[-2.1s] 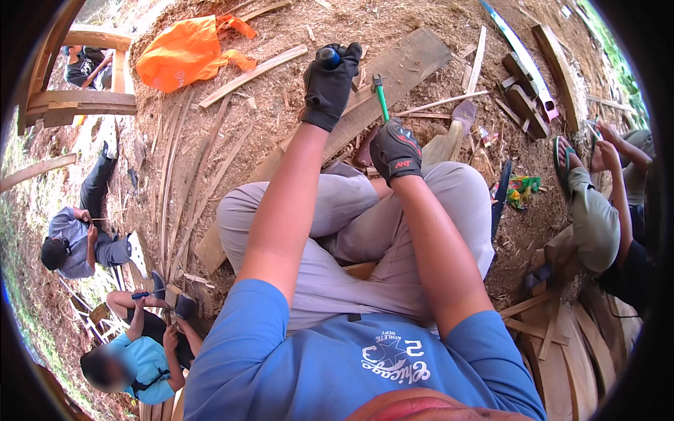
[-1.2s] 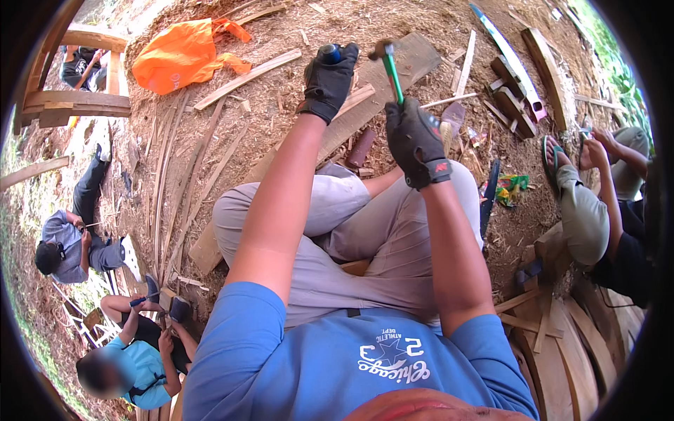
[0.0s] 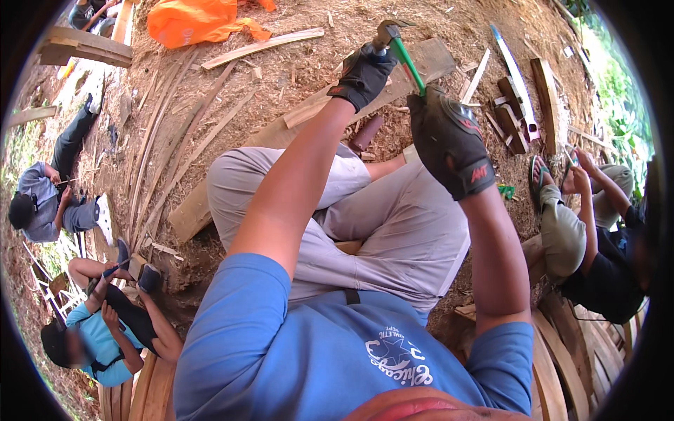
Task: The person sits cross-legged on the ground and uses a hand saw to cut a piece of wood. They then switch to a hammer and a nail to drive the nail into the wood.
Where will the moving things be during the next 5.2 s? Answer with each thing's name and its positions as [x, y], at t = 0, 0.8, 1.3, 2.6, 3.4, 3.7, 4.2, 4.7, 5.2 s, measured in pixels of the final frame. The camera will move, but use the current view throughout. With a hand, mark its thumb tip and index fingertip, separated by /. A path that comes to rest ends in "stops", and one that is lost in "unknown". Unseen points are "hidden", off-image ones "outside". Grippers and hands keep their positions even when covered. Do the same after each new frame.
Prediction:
green-handled claw hammer: [408, 62] [409, 75] [383, 95] [382, 96] [379, 95] [387, 87] [405, 55] [408, 37] [484, 21]
blue-handled chisel: [376, 55] [366, 55] [353, 55] [344, 49] [343, 49] [344, 45] [359, 47] [363, 51] [364, 52]
left hand: [395, 55]/[381, 58] [379, 55]/[375, 59] [378, 55]/[365, 56] [372, 40]/[365, 55] [368, 42]/[362, 55] [371, 38]/[364, 54] [376, 43]/[365, 51] [379, 44]/[369, 56] [382, 48]/[370, 60]
right hand: [418, 95]/[429, 104] [414, 105]/[426, 112] [376, 127]/[382, 124] [375, 129]/[381, 127] [373, 127]/[377, 125] [385, 109]/[389, 114] [417, 84]/[425, 86] [421, 82]/[431, 90] [446, 66]/[452, 77]

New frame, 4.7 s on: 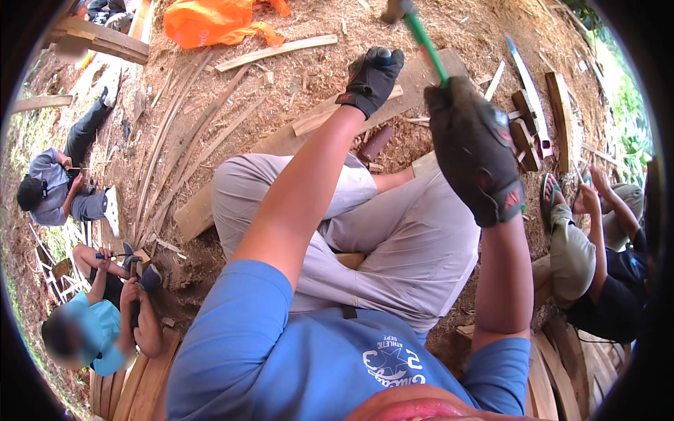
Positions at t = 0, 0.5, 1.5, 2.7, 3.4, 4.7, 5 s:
green-handled claw hammer: [423, 42] [503, 26] [395, 110] [394, 109] [393, 108] [433, 58] hidden
blue-handled chisel: [381, 59] [383, 60] [332, 78] [351, 57] [357, 55] [401, 62] [394, 62]
left hand: [399, 53]/[388, 64] [401, 56]/[389, 68] [341, 60]/[343, 72] [371, 39]/[371, 65] [382, 42]/[374, 63] [408, 55]/[402, 69] [391, 55]/[391, 66]
right hand: [435, 92]/[447, 101] [462, 74]/[469, 87] [383, 142]/[392, 141] [383, 141]/[389, 142] [380, 139]/[387, 141] [438, 116]/[447, 122] [480, 69]/[476, 81]

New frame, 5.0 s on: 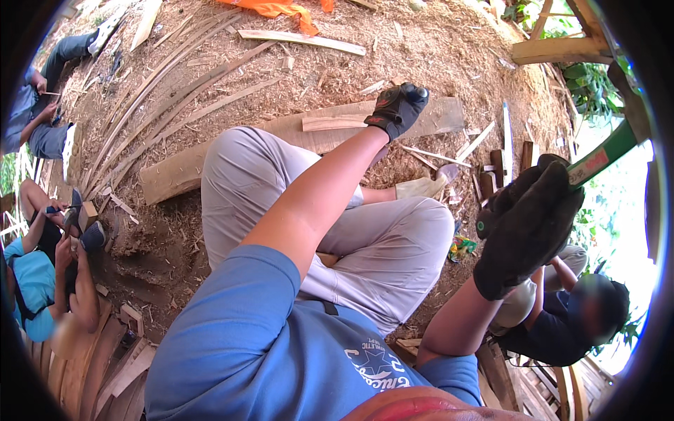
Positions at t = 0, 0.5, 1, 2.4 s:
green-handled claw hammer: [600, 156] [563, 156] [418, 137] [395, 133]
blue-handled chisel: [415, 95] [415, 95] [386, 89] [384, 83]
left hand: [417, 89]/[409, 97] [426, 92]/[411, 97] [408, 90]/[394, 99] [407, 86]/[393, 95]
right hand: [521, 149]/[509, 152] [478, 156]/[477, 156] [405, 154]/[403, 160] [376, 158]/[380, 160]

